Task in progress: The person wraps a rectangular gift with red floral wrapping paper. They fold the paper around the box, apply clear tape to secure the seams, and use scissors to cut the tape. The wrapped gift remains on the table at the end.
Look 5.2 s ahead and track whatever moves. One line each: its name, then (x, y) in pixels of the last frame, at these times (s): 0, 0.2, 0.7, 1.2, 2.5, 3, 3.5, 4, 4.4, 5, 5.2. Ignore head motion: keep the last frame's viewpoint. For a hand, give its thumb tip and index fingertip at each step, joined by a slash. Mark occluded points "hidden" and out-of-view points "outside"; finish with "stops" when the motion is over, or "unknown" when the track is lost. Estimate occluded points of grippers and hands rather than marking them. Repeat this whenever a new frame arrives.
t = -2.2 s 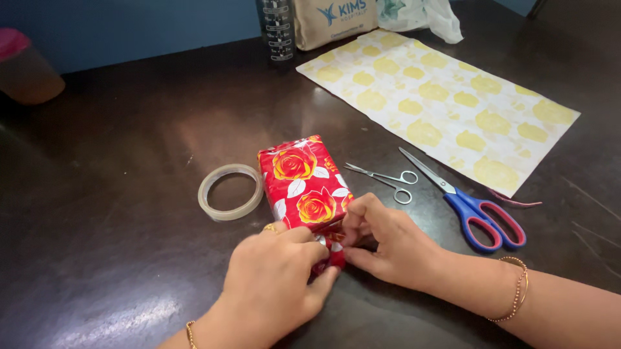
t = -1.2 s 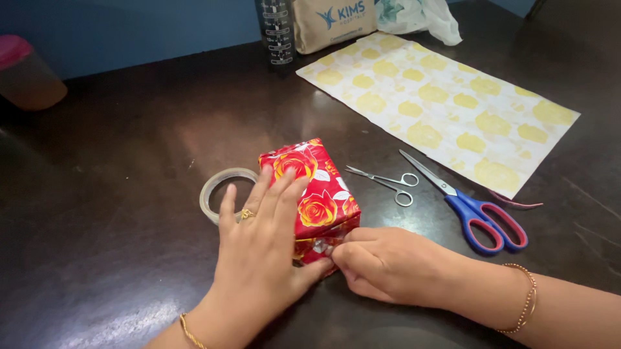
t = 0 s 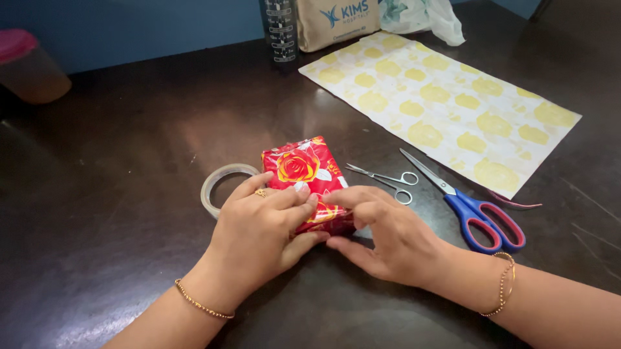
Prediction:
left hand: (320, 237)/(311, 209) (322, 231)/(315, 210) (321, 231)/(313, 209) (322, 232)/(299, 200) (316, 242)/(312, 214) (322, 242)/(312, 212) (323, 238)/(309, 178) (313, 236)/(313, 192) (325, 241)/(313, 185) (325, 244)/(304, 205) (324, 243)/(303, 210)
right hand: (337, 238)/(359, 222) (335, 228)/(340, 202) (343, 247)/(322, 216) (352, 271)/(312, 232) (344, 249)/(317, 238) (337, 215)/(330, 183) (356, 216)/(348, 201) (333, 232)/(323, 197) (331, 229)/(319, 197) (326, 220)/(326, 188) (320, 216)/(331, 188)

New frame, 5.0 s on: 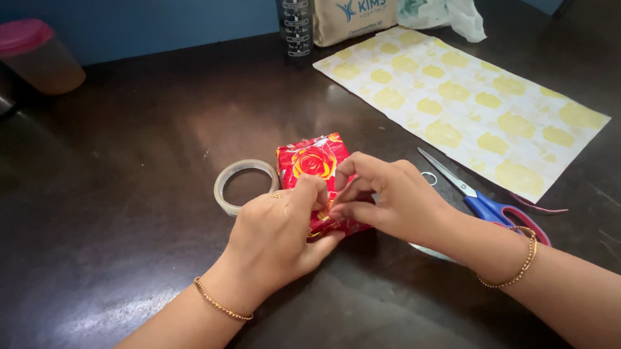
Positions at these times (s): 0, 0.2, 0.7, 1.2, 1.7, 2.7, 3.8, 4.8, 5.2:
roll of clear tape: (246, 187) (246, 187) (246, 187) (246, 187) (246, 187) (279, 163) (338, 197) (339, 200) (335, 197)
left hand: (340, 237)/(320, 197) (339, 236)/(319, 202) (340, 235)/(321, 183) (340, 236)/(317, 178) (331, 235)/(306, 171) (291, 199)/(262, 113) (306, 188)/(311, 164) (306, 190)/(311, 165) (302, 186)/(305, 163)
right hand: (340, 213)/(342, 180) (335, 209)/(347, 180) (330, 198)/(359, 183) (329, 189)/(353, 175) (337, 174)/(354, 170) (371, 148)/(369, 136) (383, 174)/(347, 185) (388, 186)/(350, 191) (380, 192)/(362, 176)

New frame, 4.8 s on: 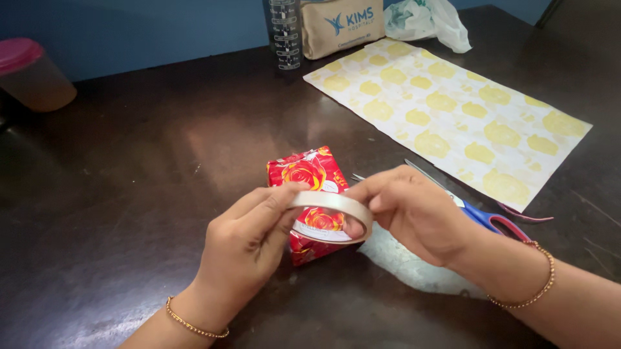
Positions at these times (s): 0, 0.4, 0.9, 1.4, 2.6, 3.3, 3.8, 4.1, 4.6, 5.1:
roll of clear tape: (328, 218) (323, 216) (322, 213) (316, 209) (282, 188) (253, 184) (241, 223) (247, 286) (256, 276) (247, 240)
left hand: (295, 210)/(299, 185) (290, 206)/(293, 182) (291, 202)/(292, 181) (282, 197)/(285, 175) (253, 178)/(265, 168) (221, 182)/(233, 165) (218, 218)/(241, 218) (259, 302)/(194, 326) (291, 313)/(212, 304) (267, 281)/(212, 263)
right hand: (375, 203)/(338, 208) (367, 209)/(349, 195) (359, 195)/(356, 186) (370, 190)/(366, 185) (362, 184)/(383, 166) (382, 168)/(399, 137) (381, 184)/(378, 158) (379, 217)/(374, 192) (387, 240)/(377, 216) (382, 222)/(377, 200)

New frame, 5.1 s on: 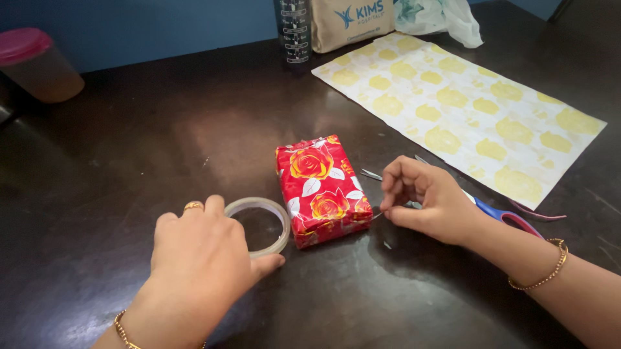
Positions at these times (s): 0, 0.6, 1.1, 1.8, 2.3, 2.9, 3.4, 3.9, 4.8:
roll of clear tape: (254, 229) (257, 231) (257, 231) (257, 231) (260, 229) (262, 226) (266, 212) (269, 206) (282, 218)
left hand: (274, 270)/(220, 252) (344, 242)/(335, 187) (370, 223)/(339, 194) (354, 237)/(335, 193) (313, 223)/(333, 191) (295, 253)/(285, 160) (296, 236)/(312, 166) (300, 232)/(313, 171) (311, 249)/(319, 174)
right hand: (390, 214)/(386, 192) (384, 205)/(368, 190) (380, 200)/(372, 187) (397, 193)/(383, 185) (372, 231)/(365, 187) (346, 233)/(330, 194) (357, 223)/(338, 192) (354, 222)/(337, 189) (327, 243)/(349, 194)

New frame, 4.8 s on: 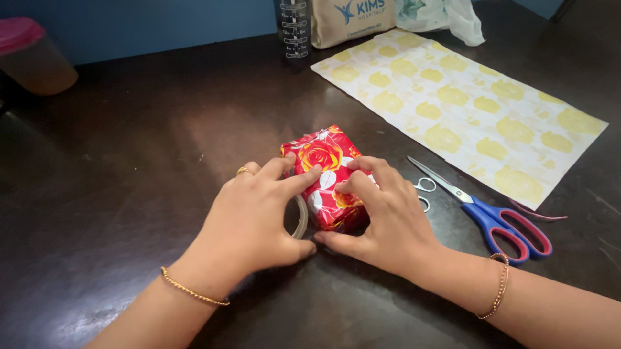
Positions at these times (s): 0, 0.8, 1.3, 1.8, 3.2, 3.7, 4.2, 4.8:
roll of clear tape: (278, 213) (294, 206) (296, 207) (300, 216) (308, 229) stops
small silver scissors: (403, 187) (403, 187) (403, 187) (403, 187) (403, 187) (403, 187) (414, 185) (435, 184)
left hand: (307, 245)/(316, 170) (327, 224)/(317, 172) (331, 219)/(313, 180) (331, 234)/(309, 184) (340, 258)/(324, 195) (339, 250)/(319, 196) stops
right hand: (324, 239)/(346, 191) (349, 229)/(359, 182) (341, 224)/(346, 175) (358, 231)/(349, 185) (356, 227)/(352, 150) (462, 165)/(462, 160) (433, 198)/(430, 193) (475, 196)/(446, 191)

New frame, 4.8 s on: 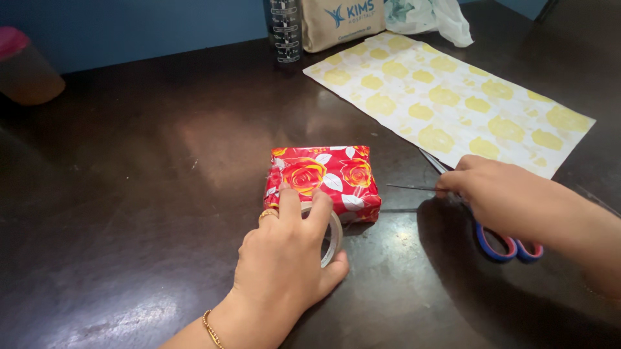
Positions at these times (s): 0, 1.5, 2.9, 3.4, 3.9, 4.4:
roll of clear tape: (309, 236) (307, 235) (290, 238) (291, 238) (287, 215) (236, 197)
small silver scissors: (432, 189) (384, 229) (421, 187) hidden hidden hidden
left hand: (340, 259)/(319, 204) (337, 255)/(317, 197) (312, 269)/(300, 212) (315, 269)/(305, 209) (314, 233)/(304, 180) (229, 181)/(260, 147)
right hand: (472, 199)/(443, 194) (391, 226)/(422, 252) (431, 209)/(426, 200) (359, 223)/(356, 148) (344, 226)/(335, 138) (334, 222)/(338, 132)

